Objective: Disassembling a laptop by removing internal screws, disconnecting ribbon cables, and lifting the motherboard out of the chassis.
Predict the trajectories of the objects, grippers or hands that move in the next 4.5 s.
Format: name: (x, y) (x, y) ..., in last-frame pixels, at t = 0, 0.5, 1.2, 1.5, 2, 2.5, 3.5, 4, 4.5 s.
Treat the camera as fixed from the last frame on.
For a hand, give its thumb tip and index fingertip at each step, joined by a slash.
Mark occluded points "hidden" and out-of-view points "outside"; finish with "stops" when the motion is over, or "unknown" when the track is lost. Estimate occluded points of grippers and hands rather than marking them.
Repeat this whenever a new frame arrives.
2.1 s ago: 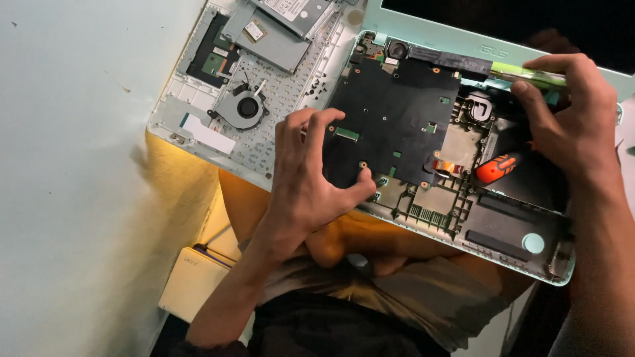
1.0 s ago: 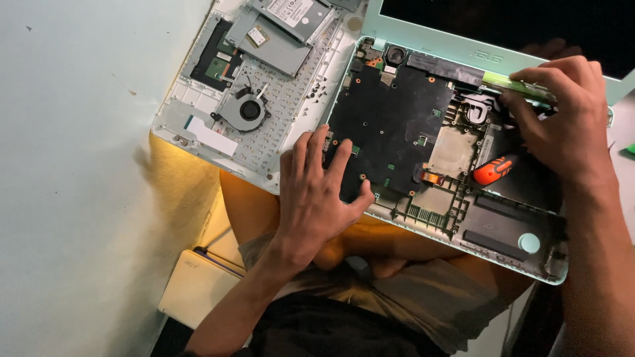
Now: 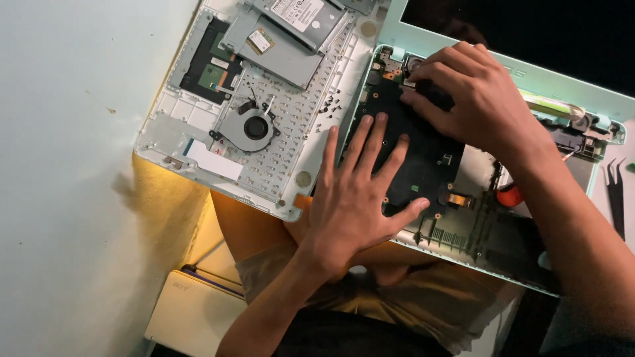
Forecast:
black laptop motherboard: (409, 149) (409, 148) (410, 147) (413, 150) (425, 154) (427, 153) (453, 197) (421, 157) (412, 156)
green and black battery pack: (526, 101) (526, 101) (526, 101) (526, 101) (544, 107) (560, 117) (594, 141) (606, 131) (617, 130)
left hand: (425, 202)/(403, 136) (424, 202)/(403, 137) (426, 207)/(406, 138) (426, 209)/(407, 141) (403, 209)/(399, 151) (405, 210)/(414, 177) (440, 268)/(442, 235) (396, 233)/(429, 218) (376, 208)/(413, 211)
right hand: (412, 92)/(417, 79) (410, 85)/(419, 78) (419, 73)/(426, 68) (489, 72)/(483, 56) (528, 112)/(536, 87) (531, 106)/(543, 87) (548, 111)/(564, 96) (515, 105)/(547, 81) (517, 98)/(551, 82)

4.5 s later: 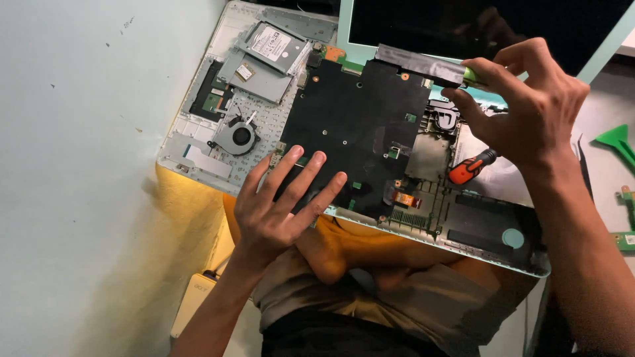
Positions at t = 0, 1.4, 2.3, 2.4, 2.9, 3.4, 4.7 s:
black laptop motherboard: (355, 137) (369, 131) (372, 125) (374, 127) (390, 125) (386, 127) (488, 77)
green and black battery pack: (462, 74) (477, 79) (497, 75) (507, 79) (582, 95) (586, 107) (623, 93)
left hand: (321, 178)/(342, 172) (338, 218)/(314, 124) (350, 132)/(342, 139) (350, 137)/(341, 144) (361, 150)/(343, 157) (356, 153)/(341, 160) (411, 91)/(424, 50)
right hand: (453, 83)/(473, 63) (457, 88)/(479, 68) (461, 90)/(474, 59) (463, 89)/(476, 64) (466, 106)/(491, 82) (467, 102)/(482, 90) (579, 54)/(574, 51)

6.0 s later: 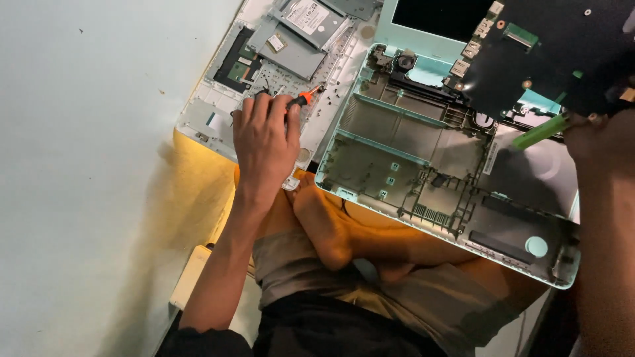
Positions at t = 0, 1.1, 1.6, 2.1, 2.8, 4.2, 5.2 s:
black laptop motherboard: (556, 55) hidden (534, 69) (525, 82) (518, 82) stops
green and black battery pack: (561, 123) hidden (560, 131) (553, 142) (549, 142) (549, 145) (552, 147)
orange and black screwdriver: (293, 102) (295, 107) (308, 97) (299, 85) (281, 97) (241, 103) hidden
left hand: (297, 108)/(292, 101) (297, 102)/(296, 104) (324, 93)/(317, 81) (315, 80)/(311, 76) (316, 87)/(307, 82) (304, 92)/(307, 85) (223, 70)/(232, 49)

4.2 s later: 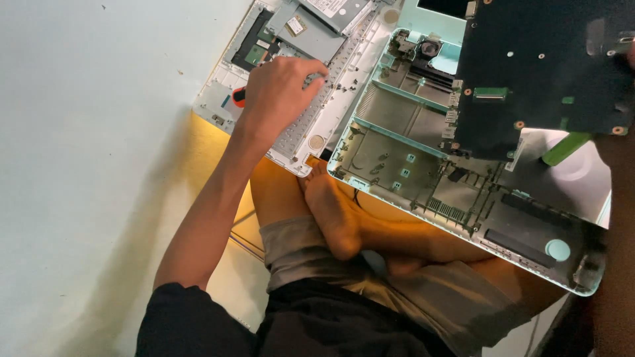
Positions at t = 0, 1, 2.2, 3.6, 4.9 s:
black laptop motherboard: (541, 77) (539, 78) (416, 56) (368, 58) (369, 59)
green and black battery pack: (573, 143) (577, 145) outside (515, 86) (509, 89)
left hand: (317, 81)/(321, 73) (236, 56)/(246, 35) (394, 108)/(394, 101) (363, 100)/(361, 85) (366, 103)/(360, 89)
right hand: (597, 77)/(602, 52) (579, 88)/(599, 56) outside (485, 71)/(485, 59) (473, 76)/(486, 67)

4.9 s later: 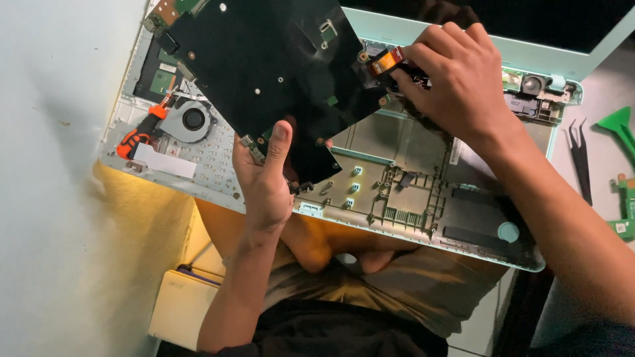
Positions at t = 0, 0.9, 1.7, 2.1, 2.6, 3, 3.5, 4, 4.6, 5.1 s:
black laptop motherboard: (276, 77) (273, 74) (268, 74) (268, 74) (262, 67) (271, 66) (269, 75) (267, 74) (268, 75) (272, 76)
green and black battery pack: (437, 73) (444, 70) (432, 70) (441, 69) (442, 67) (442, 67) (441, 63) (436, 67) (438, 71) (444, 61)
left hand: (285, 130)/(276, 112) (281, 129)/(272, 109) (278, 128)/(269, 100) (278, 129)/(265, 98) (275, 127)/(264, 108) (280, 127)/(270, 102) (281, 128)/(268, 102) (278, 129)/(262, 97) (279, 131)/(265, 99) (284, 129)/(270, 99)
right hand: (398, 65)/(410, 55) (448, 80)/(449, 53) (424, 62)/(431, 57) (387, 68)/(397, 60) (500, 55)/(506, 43) (522, 82)/(515, 64) (522, 68)/(512, 50) (505, 82)/(501, 61) (496, 86)/(504, 71) (490, 81)/(493, 51)

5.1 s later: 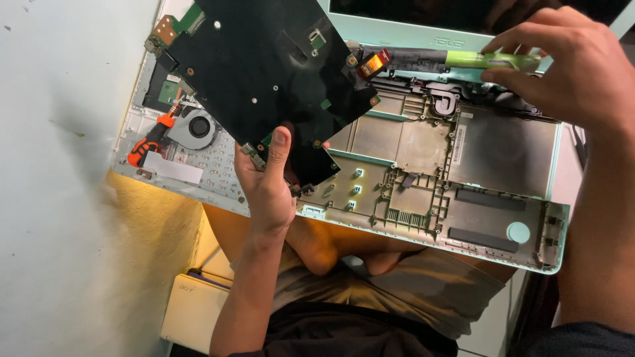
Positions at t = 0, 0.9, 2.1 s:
green and black battery pack: (446, 60) (439, 69) (425, 73)
right hand: (494, 79)/(497, 48) (439, 72)/(435, 59) (410, 79)/(394, 69)

